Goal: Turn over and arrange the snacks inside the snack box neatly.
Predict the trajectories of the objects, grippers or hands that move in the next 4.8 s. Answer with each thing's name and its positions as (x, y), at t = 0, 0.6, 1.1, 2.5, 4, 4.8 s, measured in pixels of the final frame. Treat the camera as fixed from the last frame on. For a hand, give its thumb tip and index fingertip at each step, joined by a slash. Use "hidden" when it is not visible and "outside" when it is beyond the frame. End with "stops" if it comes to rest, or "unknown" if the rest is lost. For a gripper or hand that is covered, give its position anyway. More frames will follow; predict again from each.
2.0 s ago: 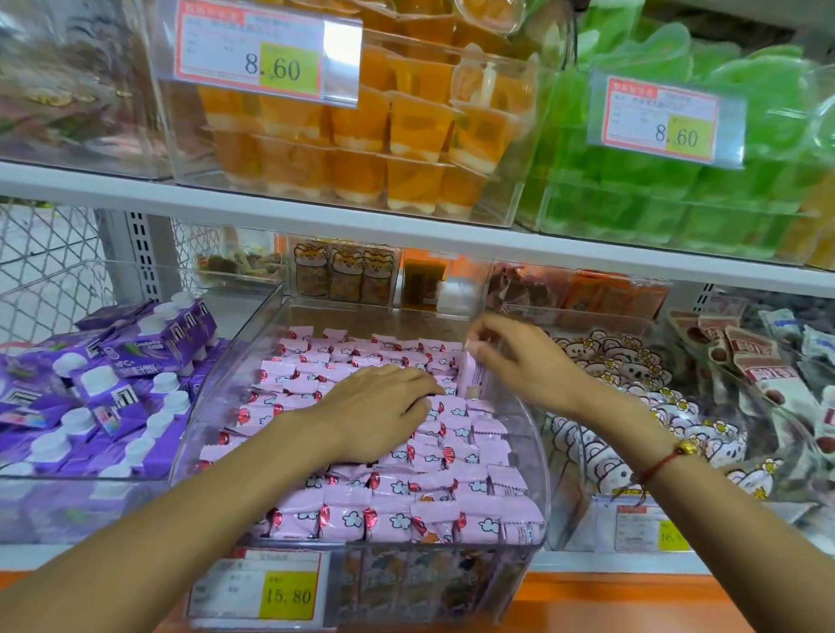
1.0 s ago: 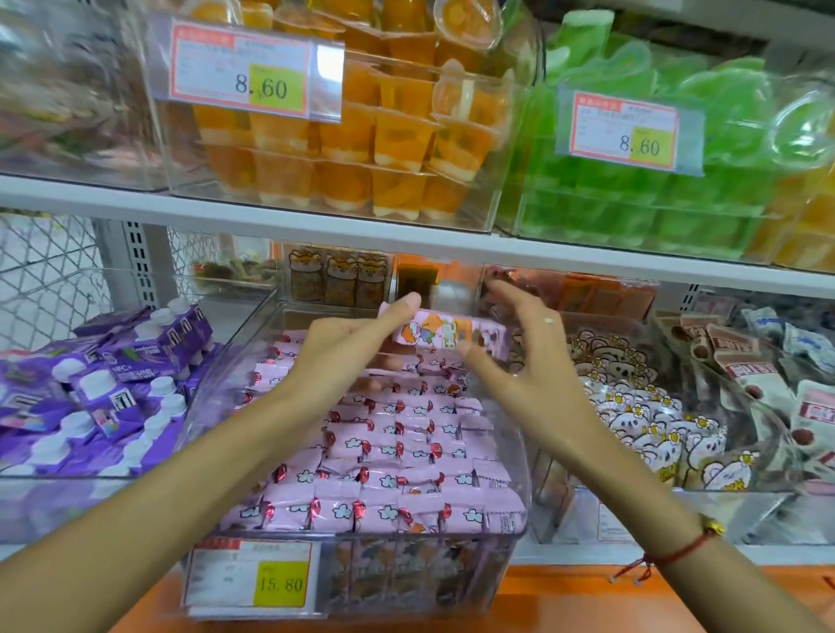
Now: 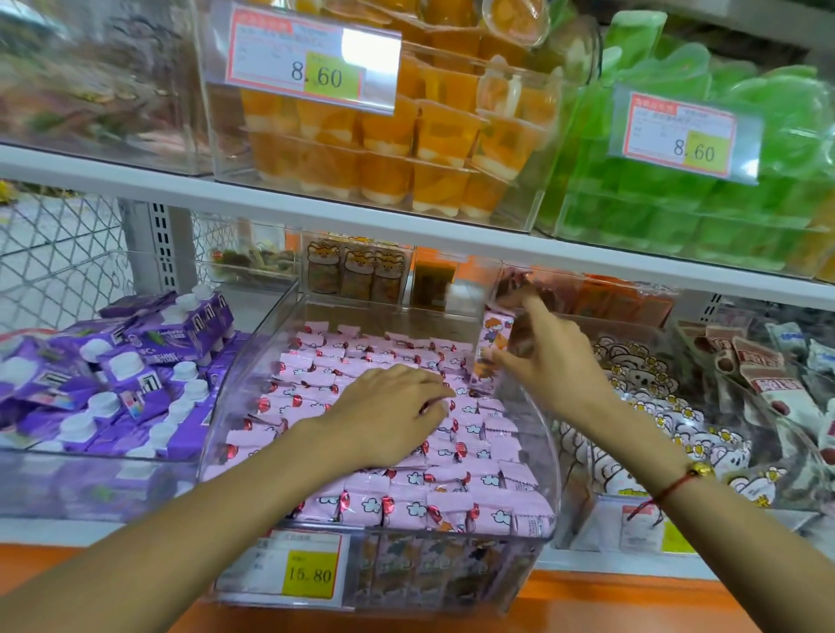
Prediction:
pink wrapped snack bar: (492, 348) (483, 389) hidden hidden hidden hidden
pink wrapped snack bar: hidden hidden (490, 403) (510, 346) (502, 363) (490, 390)
left hand: (449, 397)/(457, 383) (446, 396)/(458, 384) (461, 406)/(479, 394) (501, 349)/(528, 350) (457, 408)/(459, 384) (456, 408)/(456, 382)
right hand: (482, 350)/(502, 312) (476, 391)/(466, 385) (480, 403)/(470, 381) (527, 288)/(497, 296) (507, 341)/(504, 313) (491, 372)/(470, 366)

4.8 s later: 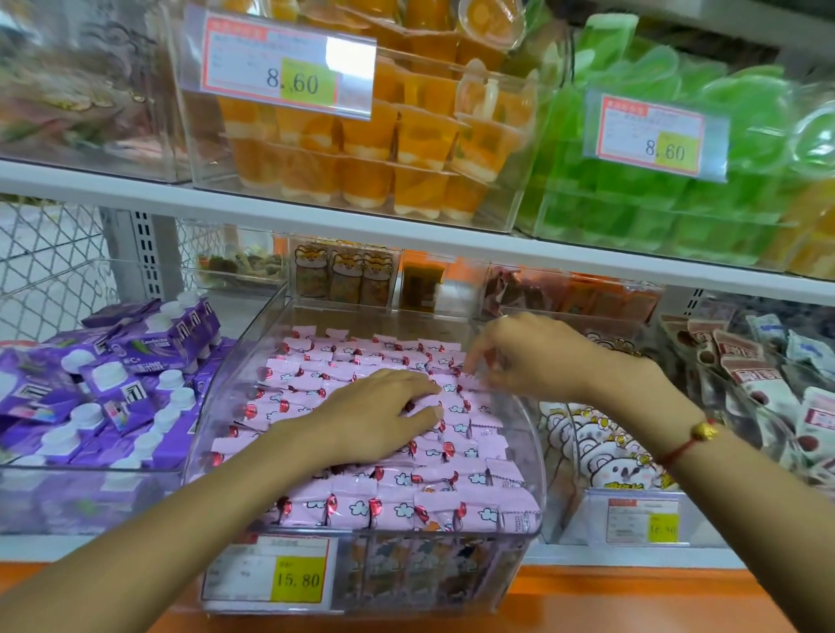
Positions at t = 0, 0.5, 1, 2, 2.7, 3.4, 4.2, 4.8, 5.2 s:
pink wrapped snack bar: hidden (483, 420) (516, 364) (482, 335) (462, 320) (500, 360) (480, 418) hidden hidden
pink wrapped snack bar: hidden hidden hidden hidden hidden hidden hidden (487, 441) (502, 422)
left hand: (444, 408)/(444, 382) (463, 444)/(486, 423) (462, 442)/(470, 431) (449, 318)/(478, 348) (476, 340)/(466, 287) (454, 433)/(466, 413) (446, 421)/(458, 409) (466, 436)/(482, 406) (470, 440)/(482, 417)
right hand: (477, 372)/(457, 366) (463, 406)/(460, 397) (547, 308)/(537, 309) (500, 315)/(494, 303) (485, 328)/(480, 274) (502, 336)/(509, 304) (470, 420)/(453, 406) (468, 428)/(468, 419) (501, 379)/(500, 383)

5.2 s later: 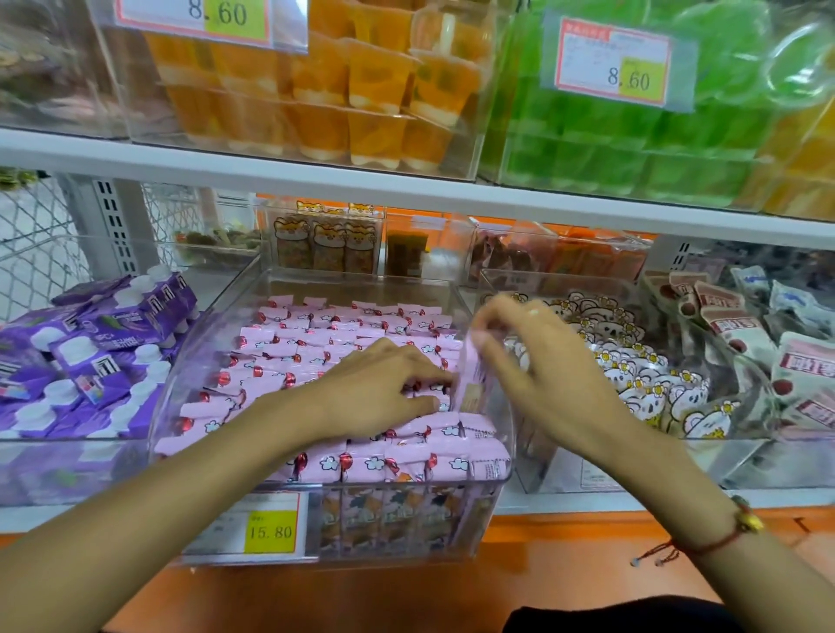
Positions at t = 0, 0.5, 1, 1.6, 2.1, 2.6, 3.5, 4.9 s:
pink wrapped snack bar: (471, 376) (490, 311) (432, 286) (470, 279) (459, 315) (475, 338) (463, 387) hidden
left hand: (446, 397)/(459, 375) (458, 310)/(454, 282) (448, 304)/(450, 290) (424, 282)/(430, 277) (453, 288)/(429, 238) (427, 397)/(446, 386) (428, 383)/(443, 377) (462, 407)/(449, 284)
right hand: (470, 333)/(469, 338) (542, 277)/(537, 281) (507, 261)/(481, 275) (510, 276)/(494, 270) (444, 314)/(450, 244) (472, 325)/(490, 292) (459, 379)/(445, 365) (600, 272)/(576, 280)

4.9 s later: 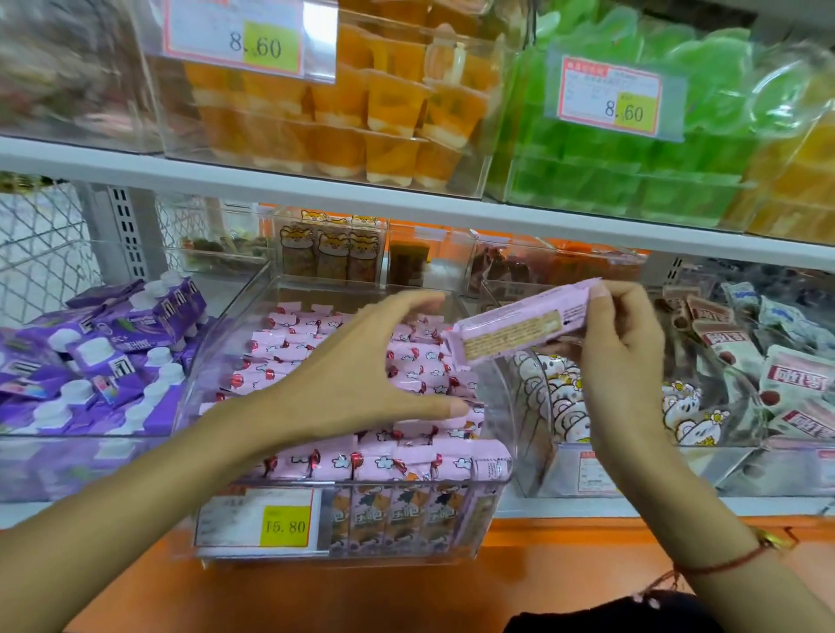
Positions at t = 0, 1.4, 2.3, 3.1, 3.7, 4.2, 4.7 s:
pink wrapped snack bar: (522, 325) (483, 338) (482, 406) (470, 440) hidden hidden hidden
pink wrapped snack bar: (480, 496) (480, 496) (480, 496) (480, 496) (479, 494) (541, 361) (477, 342)
left hand: (469, 409)/(457, 294) (470, 335)/(466, 289) (441, 419)/(439, 426) (449, 412)/(443, 401) (465, 433)/(479, 412) (467, 438)/(479, 415) (476, 373)/(482, 319)
right hand: (597, 285)/(575, 293) (474, 306)/(467, 280) (478, 408)/(472, 369) (473, 426)/(470, 409) (478, 448)/(487, 442) (616, 303)/(591, 321) (543, 313)/(506, 320)

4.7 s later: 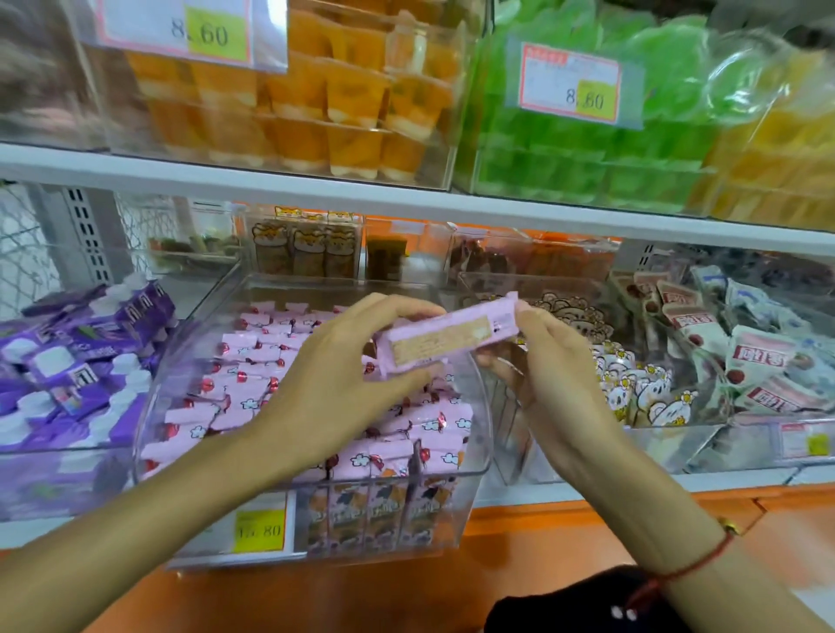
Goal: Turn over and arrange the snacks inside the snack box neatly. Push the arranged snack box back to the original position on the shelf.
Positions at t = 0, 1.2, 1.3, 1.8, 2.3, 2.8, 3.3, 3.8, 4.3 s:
clear plastic box of pink snacks: (317, 418) (317, 418) (317, 418) (317, 418) (317, 418) (334, 425) (357, 421) (362, 388) (356, 382)
pink wrapped snack bar: (447, 335) (482, 351) (478, 365) (454, 481) (458, 487) hidden hidden hidden hidden
left hand: (448, 367)/(451, 313) (441, 454)/(446, 432) (437, 454)/(440, 435) (438, 448)/(432, 426) (447, 440)/(450, 406) (188, 380)/(160, 390) (218, 365)/(206, 362) (228, 318)/(228, 330) (229, 330)/(226, 340)
right hand: (513, 304)/(478, 312) (455, 358)/(504, 279) (452, 371)/(496, 300) (464, 451)/(468, 439) (477, 400)/(468, 402) (459, 382)/(465, 362) (474, 378)/(487, 367) (484, 335)/(473, 324) (466, 337)/(473, 335)

